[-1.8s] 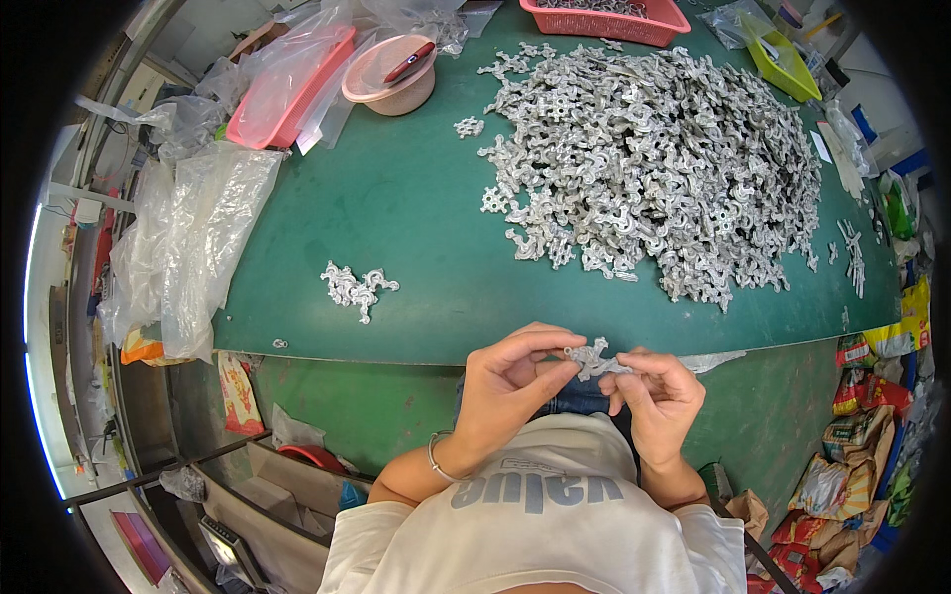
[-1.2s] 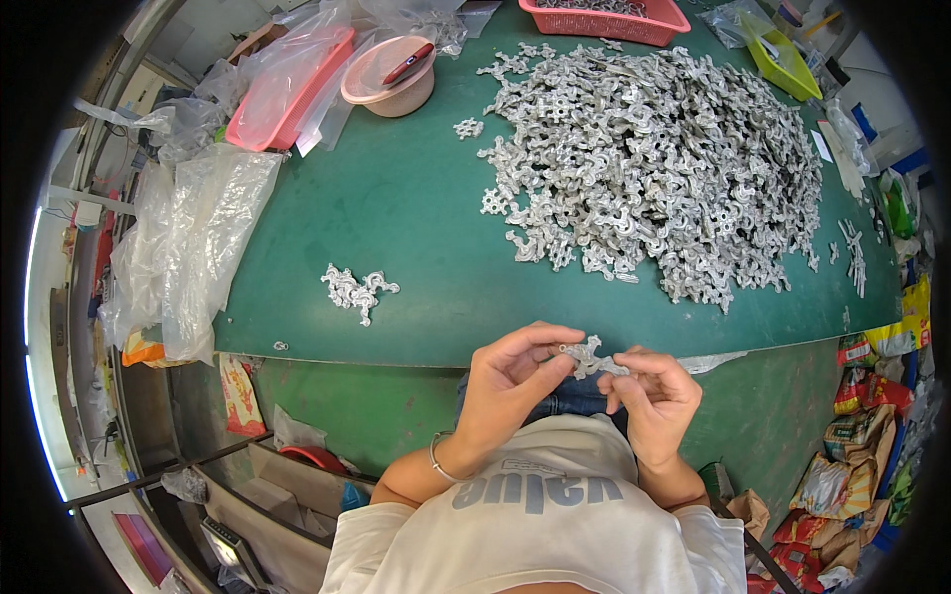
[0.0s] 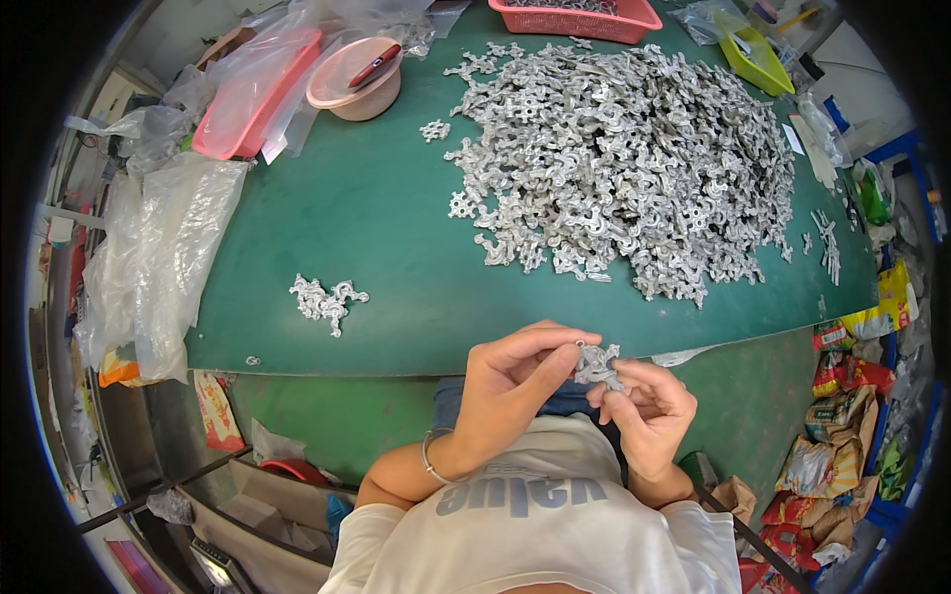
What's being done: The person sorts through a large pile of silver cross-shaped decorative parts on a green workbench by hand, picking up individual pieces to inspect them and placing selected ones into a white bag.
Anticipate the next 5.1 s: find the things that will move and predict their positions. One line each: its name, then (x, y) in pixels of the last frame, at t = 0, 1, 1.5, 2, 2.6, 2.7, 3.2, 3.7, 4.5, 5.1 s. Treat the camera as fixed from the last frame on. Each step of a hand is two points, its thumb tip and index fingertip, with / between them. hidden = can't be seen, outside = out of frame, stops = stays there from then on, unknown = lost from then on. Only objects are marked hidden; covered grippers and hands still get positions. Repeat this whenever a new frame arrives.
silver cross-shaped pendant: (597, 365) (624, 379) (630, 379) (649, 406) (647, 407) (647, 408) (646, 408) (641, 410) (636, 413) (883, 446)
left hand: (570, 355)/(590, 339) (608, 404)/(637, 348) (620, 415)/(630, 372) (625, 432)/(634, 422) (625, 432)/(633, 422) (624, 432)/(633, 421) (624, 431)/(633, 421) (619, 437)/(624, 425) (624, 430)/(630, 427) (881, 455)/(879, 452)
right hand: (604, 397)/(611, 363) (649, 382)/(632, 390) (659, 385)/(641, 390) (675, 372)/(649, 409) (675, 369)/(654, 412) (674, 369)/(656, 412) (664, 377)/(643, 394) (665, 380)/(648, 405) (657, 399)/(643, 424) (892, 438)/(878, 449)

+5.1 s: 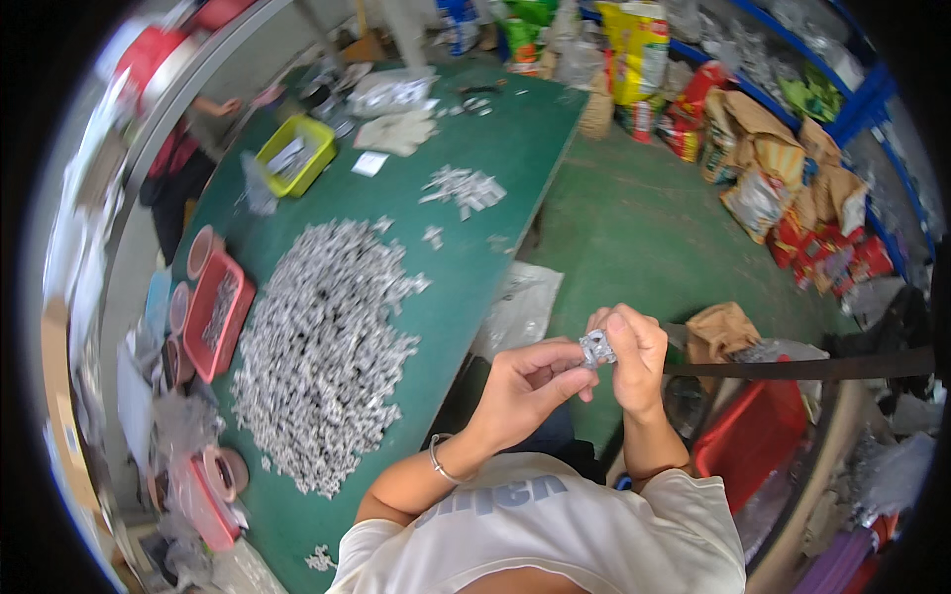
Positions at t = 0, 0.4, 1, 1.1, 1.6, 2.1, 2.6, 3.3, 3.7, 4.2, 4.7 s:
silver cross-shaped pendant: (596, 349) (842, 238) (862, 173) (865, 174) (914, 249) hidden hidden hidden (895, 491) (884, 507) (884, 506)
left hand: (585, 377)/(596, 362) (840, 257)/(840, 252) (857, 179)/(859, 182) (861, 178)/(863, 181) (912, 242)/(912, 249) unknown
right hand: (608, 319)/(604, 348) (851, 211)/(842, 242) (869, 162)/(866, 178) (872, 168)/(868, 181) (920, 258)/(912, 252) unknown

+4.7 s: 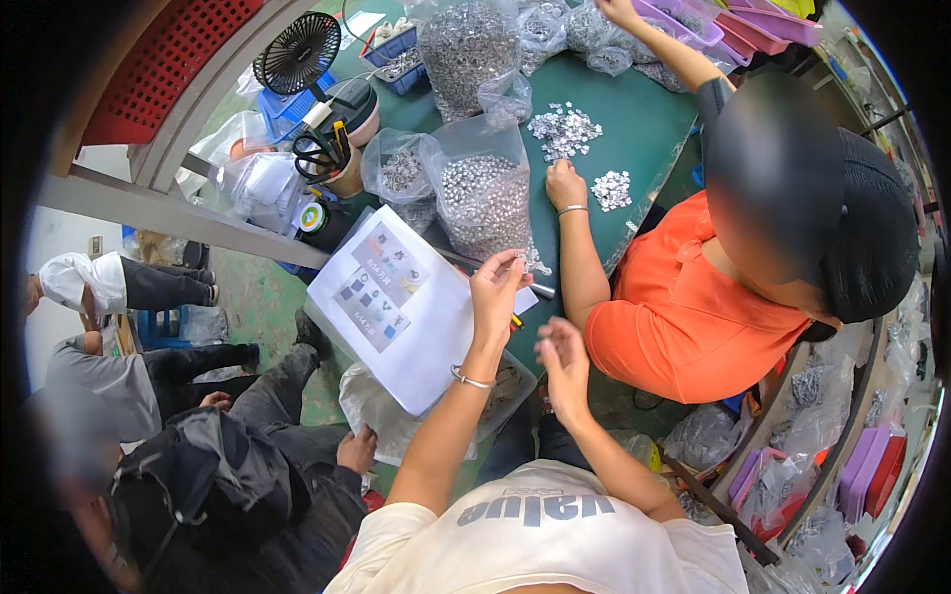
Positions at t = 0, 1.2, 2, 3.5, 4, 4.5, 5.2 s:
silver cross-shaped pendant: (532, 263) (538, 272) (542, 271) (587, 208) stops
left hand: (520, 261)/(523, 254) (531, 270)/(531, 259) (542, 279)/(538, 256) (541, 300)/(537, 283) (542, 309)/(538, 297) (537, 307)/(526, 292) (543, 291)/(535, 271)
right hand: (545, 343)/(550, 324) (545, 282)/(540, 275) (548, 286)/(544, 279) (542, 216)/(546, 239) (532, 205)/(534, 235) (514, 253)/(520, 276) (575, 291)/(584, 274)

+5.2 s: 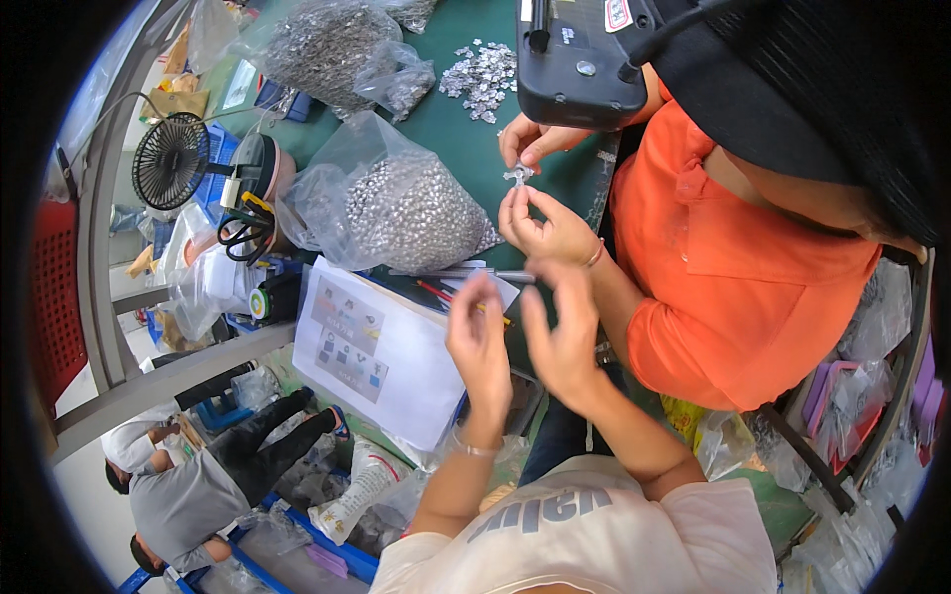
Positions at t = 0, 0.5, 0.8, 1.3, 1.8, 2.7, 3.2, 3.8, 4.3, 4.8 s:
silver cross-shaped pendant: (519, 175) (521, 180) (523, 177) (523, 174) (523, 175) (512, 178) (512, 178) (512, 178) (511, 176) (461, 204)
left hand: (499, 302)/(485, 277) (512, 180)/(522, 180) (508, 180)/(521, 180) (511, 178)/(520, 179) (512, 179)/(524, 180) (560, 391)/(559, 373) (549, 394)/(548, 377) (498, 194)/(495, 189) (500, 185)/(502, 185) (454, 222)/(457, 211)
right hand: (534, 294)/(537, 271) (524, 204)/(530, 195) (531, 201)/(534, 186) (530, 191)/(535, 179) (542, 233)/(535, 216) (527, 336)/(524, 329) (527, 345)/(529, 334) (526, 304)/(525, 296) (533, 193)/(539, 176) (497, 220)/(495, 204)

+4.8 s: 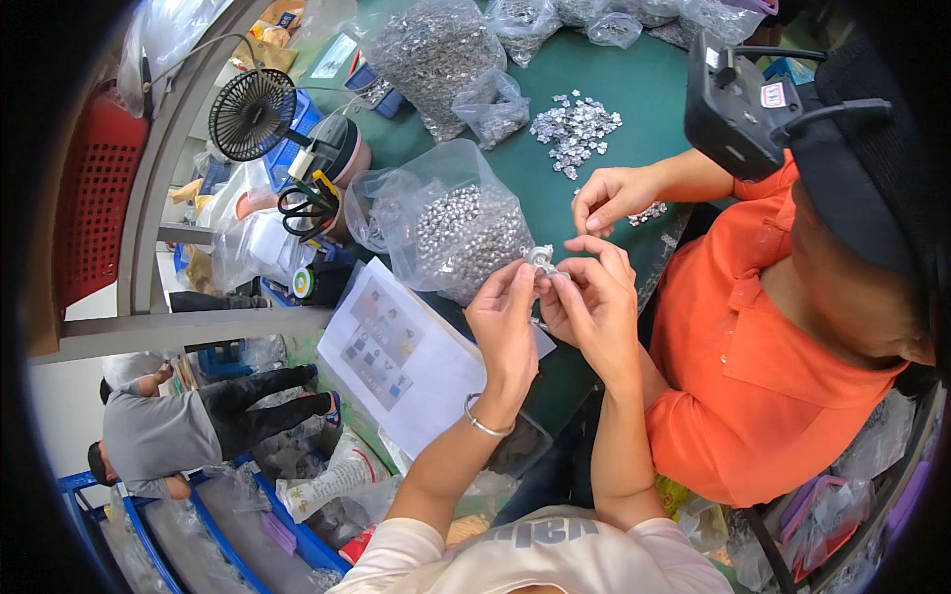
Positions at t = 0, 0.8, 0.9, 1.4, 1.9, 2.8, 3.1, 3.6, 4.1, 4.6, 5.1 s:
silver cross-shaped pendant: (541, 260) (562, 311) (562, 320) (574, 339) (587, 313) (609, 235) (604, 233) (612, 232) stops
left hand: (526, 271)/(530, 261) (538, 310)/(552, 293) (541, 321)/(556, 300) (552, 343)/(567, 317) (569, 319)/(574, 297) (604, 240)/(609, 234) (592, 242)/(605, 237) (596, 235)/(606, 229) (570, 247)/(575, 242) (546, 306)/(549, 296) (547, 328)/(551, 317)
right hand: (566, 281)/(567, 266) (587, 326)/(585, 314) (589, 333)/(590, 319) (591, 353)/(602, 335) (613, 347)/(623, 346) (557, 270)/(564, 279) (562, 254)/(570, 263) (561, 260)/(564, 272) (564, 250)/(567, 264) (555, 233)/(555, 257) (560, 229)/(558, 254)

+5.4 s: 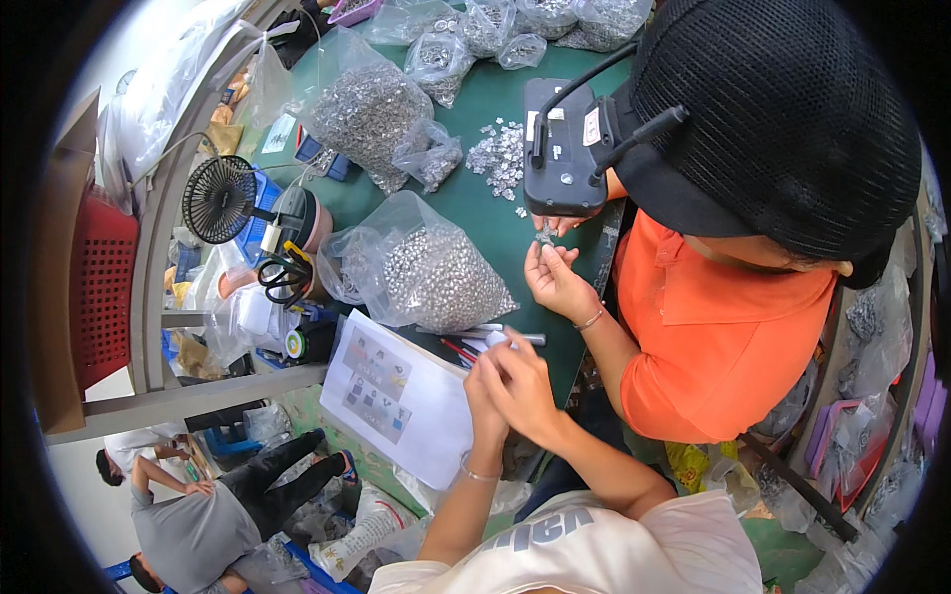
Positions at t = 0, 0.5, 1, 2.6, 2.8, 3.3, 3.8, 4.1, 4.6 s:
silver cross-shaped pendant: (544, 238) (544, 238) (544, 238) (544, 238) (544, 238) (502, 400) (563, 474) (583, 470) (575, 439)
left hand: (511, 362)/(508, 347) (550, 423)/(550, 407) (578, 415)/(581, 400) (596, 417)/(600, 402) (586, 417)/(587, 406) (497, 409)/(494, 402) (549, 502)/(558, 498) (572, 526)/(565, 494) (546, 463)/(550, 440)
right hand: (486, 360)/(494, 368) (545, 365)/(542, 369) (544, 355)/(541, 356) (533, 327)/(531, 327) (519, 340)/(517, 340) (516, 373)/(510, 375) (583, 492)/(568, 494) (610, 501)/(602, 500) (585, 467)/(577, 464)

